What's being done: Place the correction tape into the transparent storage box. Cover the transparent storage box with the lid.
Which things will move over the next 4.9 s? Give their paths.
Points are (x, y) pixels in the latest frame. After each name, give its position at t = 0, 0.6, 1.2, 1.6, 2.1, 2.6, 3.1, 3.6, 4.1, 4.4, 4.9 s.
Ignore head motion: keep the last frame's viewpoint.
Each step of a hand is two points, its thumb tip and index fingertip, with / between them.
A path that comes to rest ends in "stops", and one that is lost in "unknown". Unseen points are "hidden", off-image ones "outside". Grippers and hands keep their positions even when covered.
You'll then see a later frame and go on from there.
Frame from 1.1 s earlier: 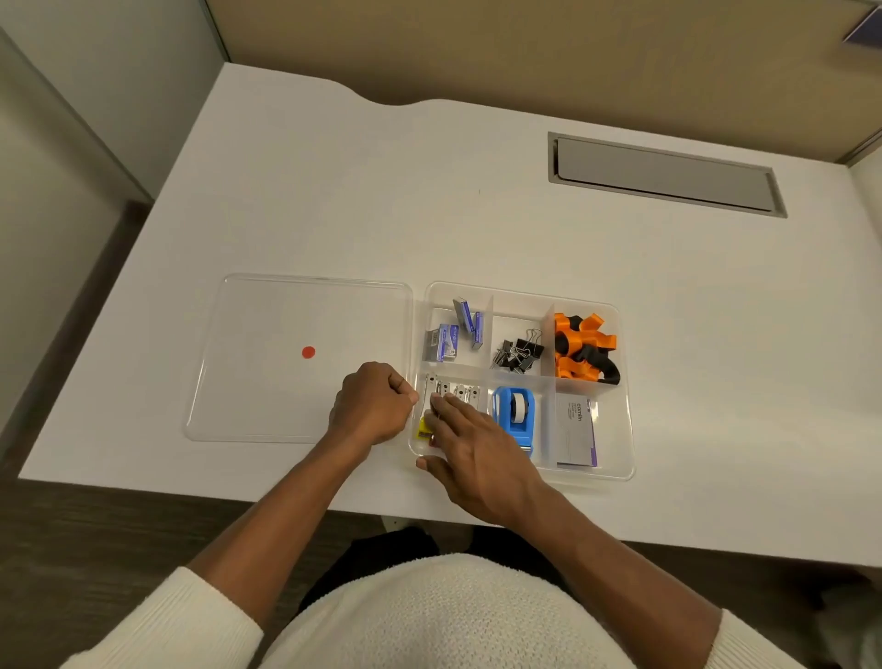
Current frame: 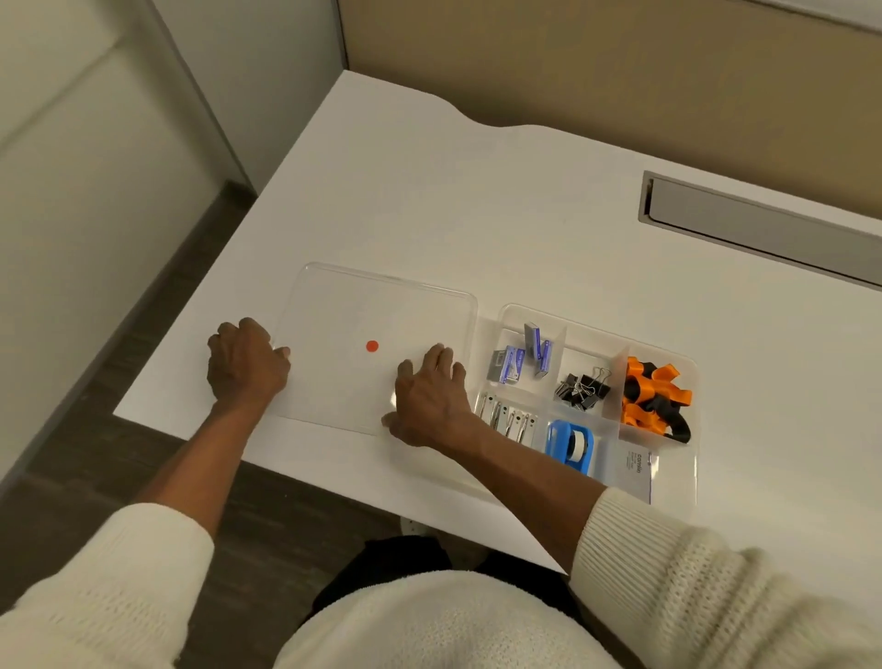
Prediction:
transparent plastic lid with red sticker: (372, 346) (354, 349) (364, 320) (531, 348) (590, 406) stops
left hand: (288, 354)/(260, 344) (297, 332)/(237, 350) (294, 320)/(280, 348) (457, 349)/(412, 336) (529, 411)/(479, 382) (533, 426)/(500, 350) (572, 452)/(523, 357) (575, 465)/(526, 357) stops
right hand: (390, 414)/(416, 368) (382, 359)/(430, 331) (443, 321)/(480, 281) (597, 362)/(646, 341) (636, 440)/(673, 417) (643, 444)/(691, 412) (634, 447)/(686, 406) (631, 398)/(685, 352) (613, 399)/(669, 343) (596, 449)/(665, 388) (603, 446)/(669, 384)

